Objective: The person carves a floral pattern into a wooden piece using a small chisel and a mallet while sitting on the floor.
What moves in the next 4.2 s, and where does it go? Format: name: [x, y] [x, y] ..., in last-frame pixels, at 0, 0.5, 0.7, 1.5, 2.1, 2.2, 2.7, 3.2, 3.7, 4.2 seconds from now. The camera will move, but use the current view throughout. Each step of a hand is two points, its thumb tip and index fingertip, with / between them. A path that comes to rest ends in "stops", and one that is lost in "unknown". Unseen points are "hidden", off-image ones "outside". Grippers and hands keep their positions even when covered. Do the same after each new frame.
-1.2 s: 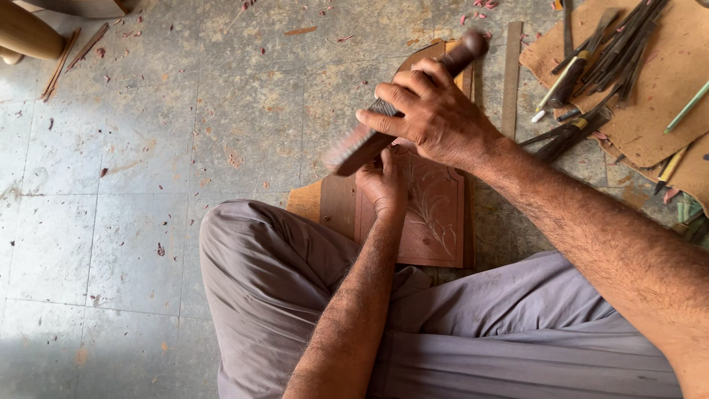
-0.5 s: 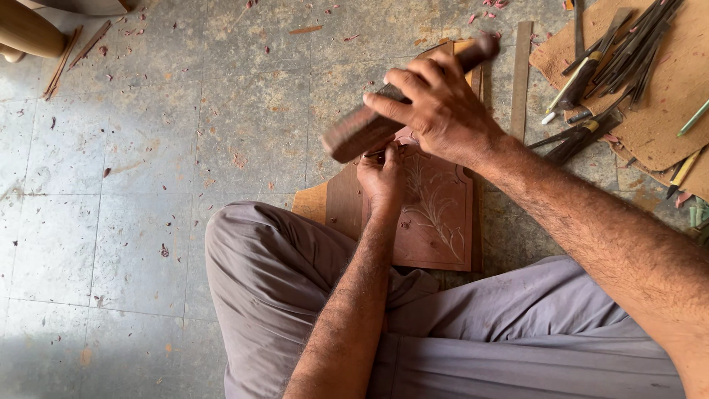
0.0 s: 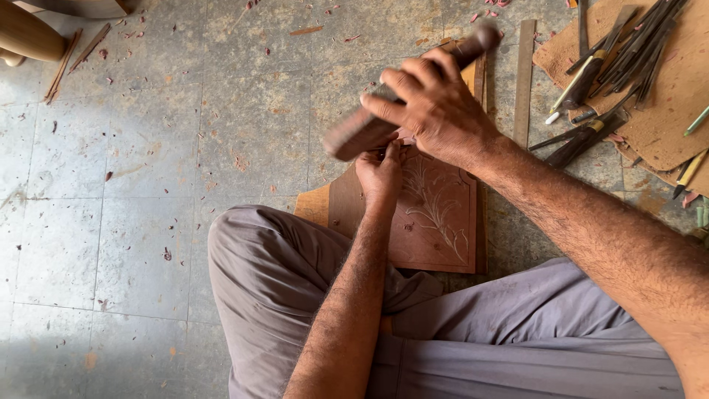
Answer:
small thin metal chisel: [379, 153] [380, 153] [378, 151] [383, 167] [385, 164] [387, 163] [384, 160] [384, 156] [385, 151] [387, 157]
right hand: [398, 120]/[367, 102] [400, 122]/[371, 101] [405, 106]/[376, 91] [394, 127]/[365, 118] [403, 120]/[367, 118] [403, 120]/[369, 117] [399, 120]/[369, 111] [403, 115]/[373, 108] [398, 130]/[382, 85] [399, 122]/[372, 113]

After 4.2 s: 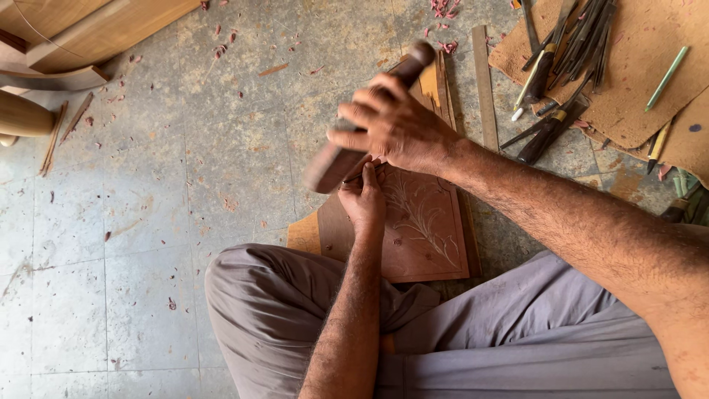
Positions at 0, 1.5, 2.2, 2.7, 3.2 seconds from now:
dark wooden mallet: [369, 120] [376, 118] [483, 37] [503, 73] [441, 112]
small thin metal chisel: [361, 175] [363, 170] [346, 141] [338, 159] [359, 181]
left hand: [367, 165]/[365, 158] [374, 158]/[379, 152] [351, 137]/[353, 130] [347, 153]/[344, 147] [370, 173]/[368, 174]
right hand: [363, 142]/[333, 139] [369, 138]/[340, 122] [476, 70]/outside [486, 106]/[505, 53] [440, 133]/[424, 89]

